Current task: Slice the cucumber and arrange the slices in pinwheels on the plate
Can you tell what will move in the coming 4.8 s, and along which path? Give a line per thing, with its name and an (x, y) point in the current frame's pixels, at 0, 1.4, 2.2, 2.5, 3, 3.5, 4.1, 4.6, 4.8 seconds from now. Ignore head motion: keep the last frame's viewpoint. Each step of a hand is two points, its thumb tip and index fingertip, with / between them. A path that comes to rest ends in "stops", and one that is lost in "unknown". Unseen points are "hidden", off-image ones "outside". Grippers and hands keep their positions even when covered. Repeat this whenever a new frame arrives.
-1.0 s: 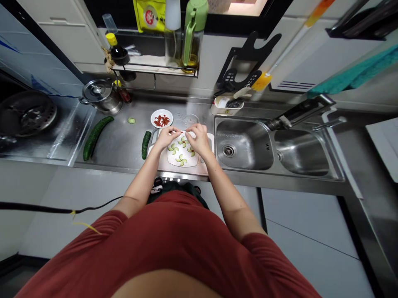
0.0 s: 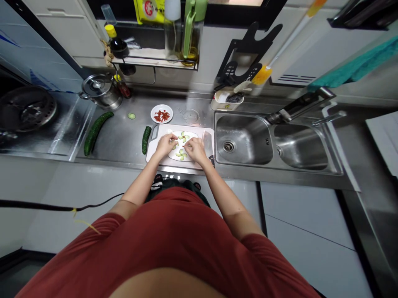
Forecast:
left hand: (176, 142)/(177, 139) (180, 153)/(180, 153) (180, 153)/(180, 152) (180, 153)/(180, 152) (180, 154)/(180, 153) (178, 146)/(178, 146) (158, 123)/(158, 121) (156, 119)/(157, 118) (157, 118)/(158, 118)
right hand: (185, 146)/(185, 147) (184, 154)/(184, 155) (184, 153)/(184, 154) (185, 153)/(186, 154) (184, 154)/(185, 155) (189, 151)/(189, 152) stops

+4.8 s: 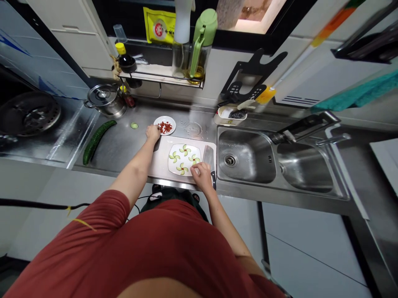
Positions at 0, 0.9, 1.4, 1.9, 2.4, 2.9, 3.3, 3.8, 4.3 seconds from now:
small red chili piece: hidden (164, 125) (168, 126) (178, 137) (180, 145) (179, 146) (179, 151) (173, 156) (173, 156)
left hand: (159, 130)/(160, 129) (164, 126)/(163, 126) (165, 124)/(166, 125) (177, 135)/(177, 137) (179, 147)/(179, 147) (179, 144)/(178, 146) (173, 146)/(170, 148) (171, 156)/(170, 154) (172, 155)/(171, 155)
right hand: (192, 168)/(191, 169) (193, 169)/(192, 171) (193, 168)/(191, 170) (190, 143)/(188, 144) (182, 146)/(180, 145) (181, 148)/(180, 148) (181, 151)/(179, 152) (176, 156)/(176, 157) (176, 155)/(176, 157)

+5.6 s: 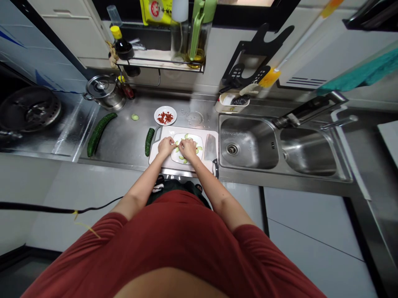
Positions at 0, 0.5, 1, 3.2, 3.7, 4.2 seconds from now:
left hand: (175, 145)/(174, 143) (176, 145)/(174, 144) (173, 144)/(171, 142) (166, 143)/(165, 140) unknown
right hand: (179, 145)/(181, 146) (179, 145)/(180, 146) (182, 143)/(183, 145) (202, 150)/(202, 149) (196, 160)/(201, 157) (197, 160)/(200, 157)

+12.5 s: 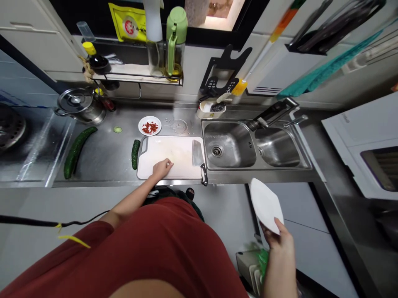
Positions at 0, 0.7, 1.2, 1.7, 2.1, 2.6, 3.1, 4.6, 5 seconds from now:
empty white square plate: (267, 205) (205, 144) (185, 130) (181, 127) stops
left hand: (172, 164)/(170, 164) (186, 148)/(186, 149) (175, 138)/(173, 136) (173, 136)/(172, 133) (171, 136)/(171, 132) (171, 136)/(170, 132) (170, 137)/(169, 132) (140, 149)/(133, 145) (140, 149)/(135, 143)
right hand: (271, 219)/(273, 214) (214, 150)/(215, 147) (193, 137)/(194, 135) (188, 135)/(191, 134) (187, 134)/(192, 134) (187, 134)/(192, 134) (187, 135)/(193, 133) (199, 164)/(204, 162) (198, 164)/(204, 162)

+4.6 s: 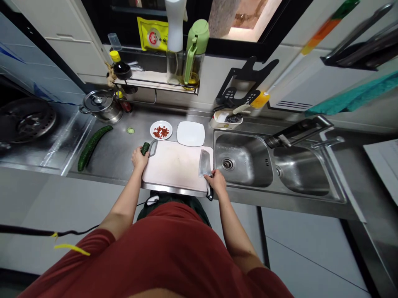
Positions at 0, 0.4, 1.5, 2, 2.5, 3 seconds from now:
short cut cucumber: (142, 154) (142, 153) (164, 162) stops
cleaver with black handle: (206, 171) (206, 170) (202, 166) (188, 165) (185, 164) (182, 163)
left hand: (148, 152)/(142, 148) (148, 152)/(144, 146) (169, 163)/(171, 158) (170, 162)/(174, 157) (173, 164)/(176, 160) (173, 165)/(177, 161)
right hand: (206, 175)/(212, 174) (205, 175)/(211, 174) (202, 171)/(203, 169) (192, 171)/(191, 171) (190, 172)/(189, 169) (188, 172)/(187, 170)

